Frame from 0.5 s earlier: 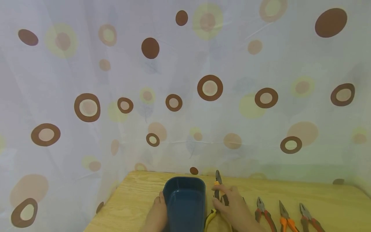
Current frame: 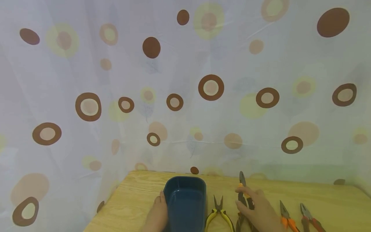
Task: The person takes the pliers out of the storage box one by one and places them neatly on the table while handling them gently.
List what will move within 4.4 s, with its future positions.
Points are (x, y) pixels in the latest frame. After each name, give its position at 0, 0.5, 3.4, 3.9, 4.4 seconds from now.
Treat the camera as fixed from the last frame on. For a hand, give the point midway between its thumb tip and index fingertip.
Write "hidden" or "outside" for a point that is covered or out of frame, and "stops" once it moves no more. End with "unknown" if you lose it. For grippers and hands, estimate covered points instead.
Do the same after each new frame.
black and yellow pliers: (243, 185) (279, 193) hidden hidden hidden
right hand: (237, 193) (271, 202) unknown

